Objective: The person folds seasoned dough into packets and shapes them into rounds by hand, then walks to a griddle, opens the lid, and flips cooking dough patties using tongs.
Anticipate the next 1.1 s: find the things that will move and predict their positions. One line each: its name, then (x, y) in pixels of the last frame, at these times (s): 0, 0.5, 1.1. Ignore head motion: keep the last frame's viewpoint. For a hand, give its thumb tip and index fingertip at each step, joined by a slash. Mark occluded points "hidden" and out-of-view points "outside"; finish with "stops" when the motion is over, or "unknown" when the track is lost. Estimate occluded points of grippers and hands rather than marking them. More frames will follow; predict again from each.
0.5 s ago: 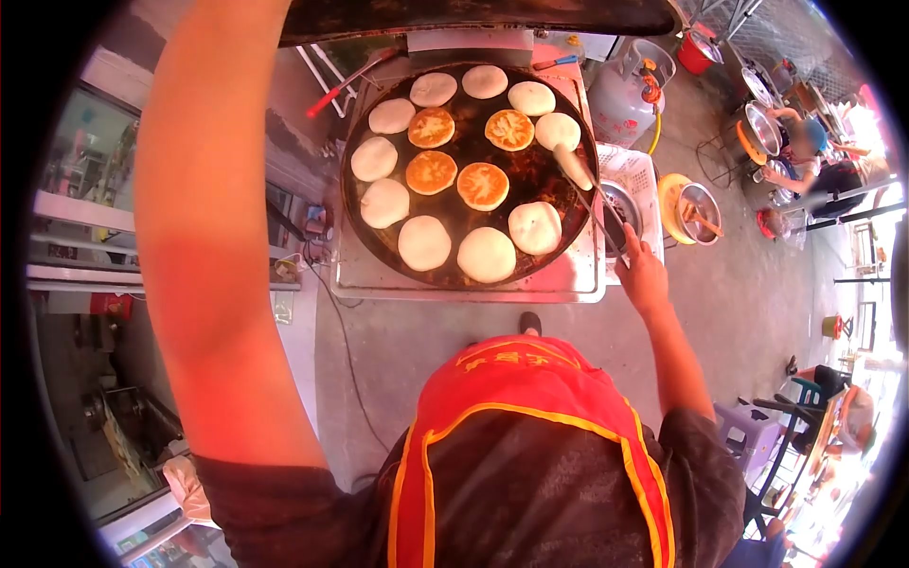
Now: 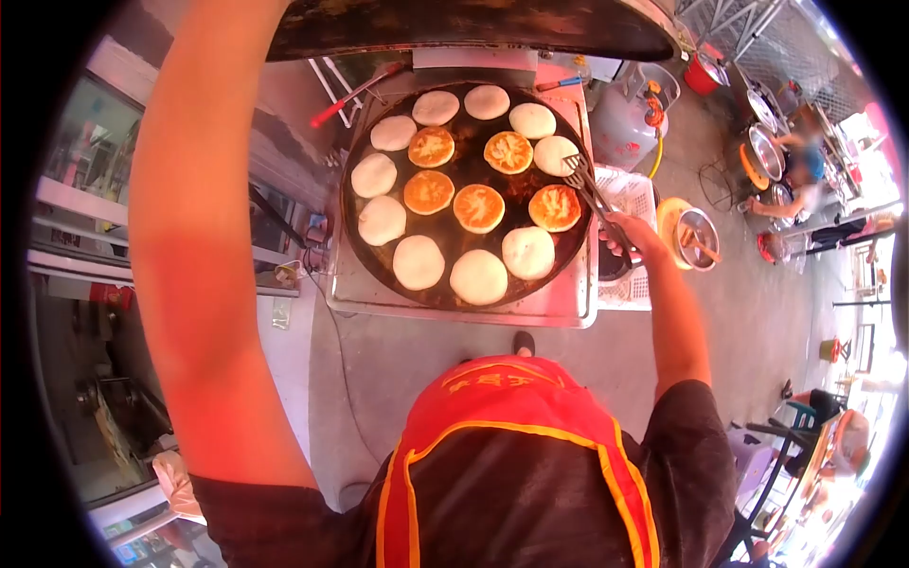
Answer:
metal tongs: (598, 203) (585, 196) (590, 152)
large round metal griddle lid: (469, 26) (475, 12) outside
right hand: (606, 213)/(603, 225) (610, 225)/(608, 190) (595, 154)/(598, 167)

